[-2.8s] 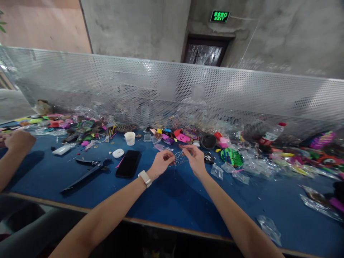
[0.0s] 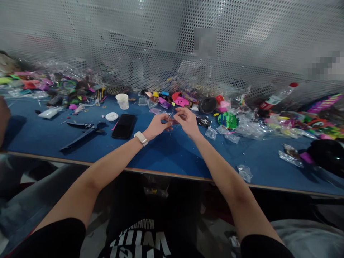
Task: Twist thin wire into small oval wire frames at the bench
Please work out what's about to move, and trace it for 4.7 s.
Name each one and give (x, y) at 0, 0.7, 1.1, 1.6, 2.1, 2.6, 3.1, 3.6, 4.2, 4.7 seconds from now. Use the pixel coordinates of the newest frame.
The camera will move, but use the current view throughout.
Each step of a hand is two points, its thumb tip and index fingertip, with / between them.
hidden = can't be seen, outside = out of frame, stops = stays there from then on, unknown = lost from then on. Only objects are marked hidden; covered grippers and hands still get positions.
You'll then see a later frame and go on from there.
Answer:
left hand: (174, 122)/(170, 122) (170, 115)/(167, 117) (172, 116)/(168, 118) (163, 102)/(160, 112) (163, 106)/(160, 112) (162, 109)/(162, 113) (165, 109)/(164, 114) (173, 115)/(169, 117) (173, 117)/(168, 120) (165, 104)/(161, 108)
right hand: (172, 116)/(174, 112) (170, 118)/(173, 110) (169, 119)/(174, 105) (170, 121)/(171, 113) (172, 114)/(171, 118) (174, 113)/(171, 117) (173, 114)/(171, 117) (172, 113)/(171, 118) (173, 112)/(171, 118) (175, 111)/(173, 116)

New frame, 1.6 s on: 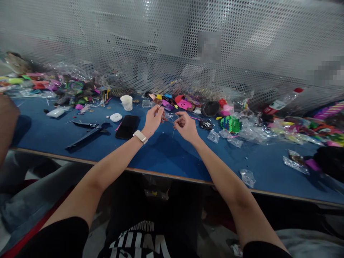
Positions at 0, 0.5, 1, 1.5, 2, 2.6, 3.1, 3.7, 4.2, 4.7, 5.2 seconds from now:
left hand: (166, 105)/(163, 114) (166, 108)/(163, 114) (165, 111)/(165, 116) (168, 111)/(167, 116) (176, 117)/(172, 120) (176, 120)/(171, 122) (168, 107)/(164, 110) (165, 104)/(163, 108) (165, 105)/(164, 107) (171, 112)/(168, 115) (174, 115)/(171, 115)
right hand: (172, 123)/(174, 116) (175, 116)/(174, 120) (177, 116)/(174, 119) (176, 116)/(174, 119) (175, 115)/(174, 121) (176, 114)/(174, 120) (178, 113)/(175, 118) (179, 112)/(177, 117) (177, 114)/(175, 119) stops

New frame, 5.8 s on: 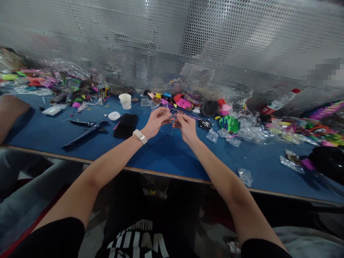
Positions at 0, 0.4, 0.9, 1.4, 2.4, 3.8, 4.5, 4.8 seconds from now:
left hand: (173, 112)/(168, 113) (167, 108)/(165, 116) (163, 103)/(165, 114) (164, 108)/(164, 115) (172, 111)/(168, 115) (162, 108)/(165, 114) (165, 104)/(167, 112) (165, 102)/(168, 112)

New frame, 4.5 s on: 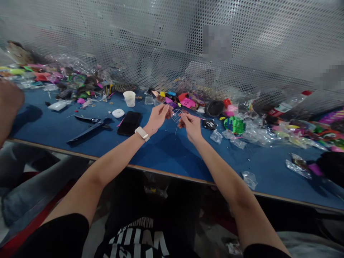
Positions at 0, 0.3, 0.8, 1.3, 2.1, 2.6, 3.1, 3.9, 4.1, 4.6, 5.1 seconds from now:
left hand: (170, 103)/(172, 110) (170, 101)/(172, 111) (171, 104)/(171, 110) (175, 114)/(174, 112) (178, 116)/(174, 117) (180, 114)/(176, 116) (180, 116)/(176, 117) (180, 125)/(178, 123) (179, 122)/(176, 120) (173, 119)/(173, 122) (176, 121)/(175, 124)
right hand: (180, 112)/(178, 116) (178, 112)/(178, 116) (180, 112)/(179, 115) (181, 112)/(181, 114) (179, 112)/(181, 115) (181, 110)/(179, 114) (182, 113)/(180, 114) (182, 111)/(181, 113) (184, 110)/(182, 113) (186, 109)/(185, 113) (187, 109)/(186, 114)

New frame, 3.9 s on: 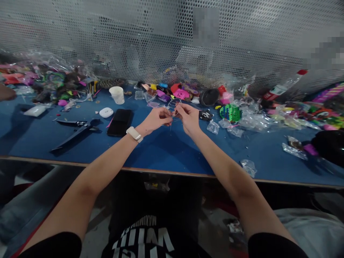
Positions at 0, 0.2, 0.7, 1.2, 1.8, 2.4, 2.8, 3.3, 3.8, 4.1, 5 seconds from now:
thin silver wire frame: (173, 109) (173, 109) (173, 109) (175, 109) (173, 111) (172, 114) (171, 118) (172, 119) (171, 118) (172, 114) (177, 108)
left hand: (174, 120)/(171, 117) (173, 116)/(170, 115) (167, 113)/(166, 117) (169, 116)/(168, 119) (176, 111)/(171, 112) (173, 114)/(171, 115) (173, 116)/(170, 116) (173, 117)/(171, 117) (171, 127)/(173, 118) (170, 125)/(170, 111) (171, 113)/(174, 114)
right hand: (175, 104)/(174, 106) (177, 103)/(175, 107) (178, 101)/(179, 106) (179, 101)/(179, 107) (173, 107)/(174, 112) (175, 105)/(174, 107) (173, 107)/(173, 112) (174, 107)/(173, 112) (173, 107)/(173, 113) (177, 104)/(176, 109) (188, 97)/(183, 100)

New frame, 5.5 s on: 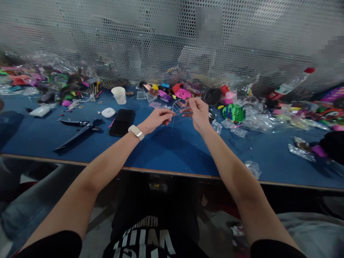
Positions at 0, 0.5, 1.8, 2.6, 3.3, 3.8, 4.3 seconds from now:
thin silver wire frame: (178, 109) (176, 111) (178, 115) (175, 110) (174, 113) stops
left hand: (174, 116)/(173, 119) (174, 121)/(173, 122) (175, 125)/(173, 125) (175, 117)/(172, 118) (176, 119)/(171, 117) (176, 122)/(171, 119) (178, 123)/(173, 119)
right hand: (188, 97)/(183, 101) (185, 98)/(180, 102) (181, 102)/(185, 112) (178, 105)/(180, 105) (174, 106)/(178, 107) stops

